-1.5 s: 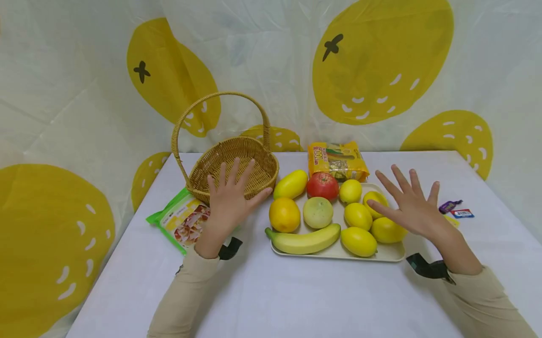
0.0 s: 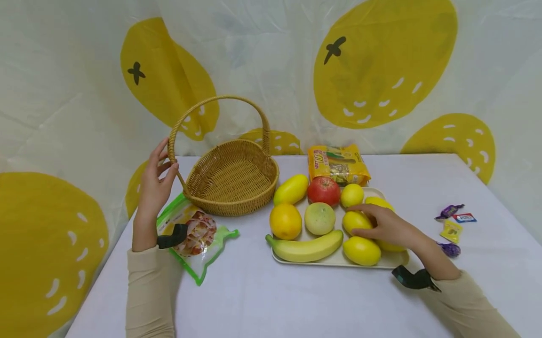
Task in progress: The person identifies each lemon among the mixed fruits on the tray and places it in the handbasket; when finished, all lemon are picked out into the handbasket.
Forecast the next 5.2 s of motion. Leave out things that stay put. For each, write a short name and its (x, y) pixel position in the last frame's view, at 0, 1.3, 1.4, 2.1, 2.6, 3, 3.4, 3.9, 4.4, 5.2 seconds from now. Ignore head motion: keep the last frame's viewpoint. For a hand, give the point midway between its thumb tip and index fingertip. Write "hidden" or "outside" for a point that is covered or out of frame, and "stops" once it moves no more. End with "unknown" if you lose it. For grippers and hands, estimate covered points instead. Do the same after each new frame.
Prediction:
yellow lemon: (357, 223) (356, 209) (353, 207) (290, 189) (248, 182) (244, 190) (242, 195) (242, 195) (259, 187) (259, 187)
right hand: (356, 221) (357, 207) (353, 205) (289, 186) (246, 180) (243, 189) (244, 193) (246, 192) (257, 189) (312, 207)

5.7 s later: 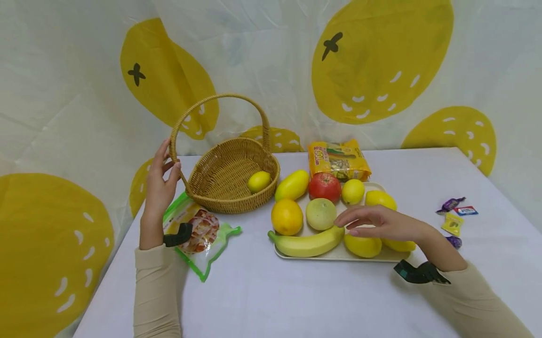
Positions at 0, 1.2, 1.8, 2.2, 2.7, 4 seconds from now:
yellow lemon: (362, 243) (358, 244) (359, 243) (345, 230) (289, 211) (233, 190)
right hand: (353, 231) (355, 246) (357, 244) (344, 233) (287, 215) (230, 191)

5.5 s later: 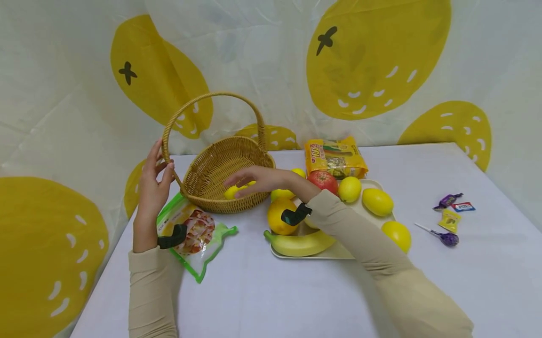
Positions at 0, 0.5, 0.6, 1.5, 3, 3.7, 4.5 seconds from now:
yellow lemon: (378, 202) (378, 202) (378, 202) (378, 202) (375, 201) (371, 188) (311, 187)
right hand: (235, 192) (265, 199) (279, 198) (362, 177) (377, 198) (377, 185) (315, 184)

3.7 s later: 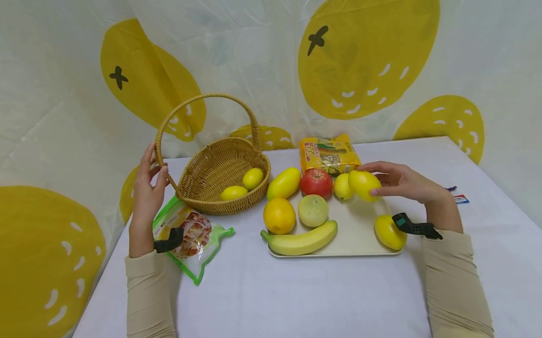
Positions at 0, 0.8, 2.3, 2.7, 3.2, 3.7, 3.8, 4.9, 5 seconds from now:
yellow lemon: (365, 185) (305, 186) (208, 192) (214, 195) stops
right hand: (371, 182) (309, 183) (207, 190) (214, 195) (212, 188) (213, 183) (215, 183) (325, 218) (338, 220)

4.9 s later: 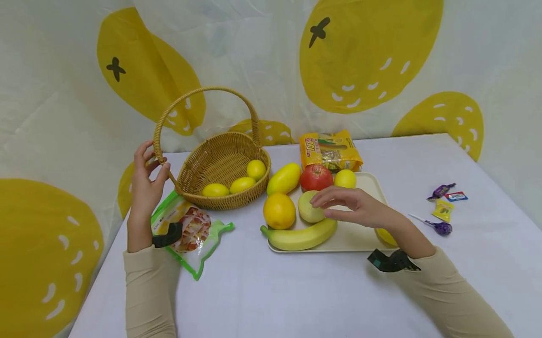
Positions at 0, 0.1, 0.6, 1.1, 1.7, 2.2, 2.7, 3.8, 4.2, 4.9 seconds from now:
yellow lemon: (388, 236) (388, 236) (388, 236) (389, 229) (380, 231) (358, 215) (312, 188) (233, 169) (232, 171) (234, 174)
right hand: (327, 215) (340, 217) (384, 214) (390, 226) (380, 226) (362, 210) (313, 180) (233, 166) (233, 170) (239, 171)

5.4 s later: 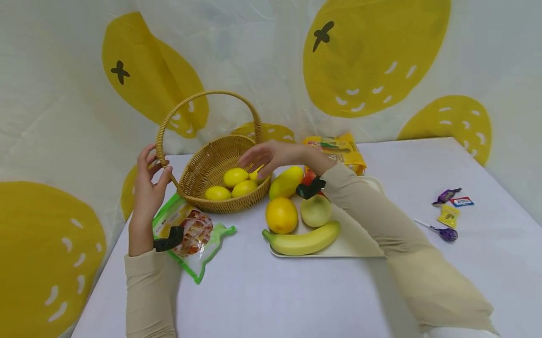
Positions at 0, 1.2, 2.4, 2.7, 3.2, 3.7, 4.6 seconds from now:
yellow lemon: hidden (350, 186) (346, 171) (318, 165) (269, 170) (256, 175) (248, 188)
right hand: (254, 171) (353, 182) (350, 170) (320, 163) (270, 168) (256, 175) (255, 182)

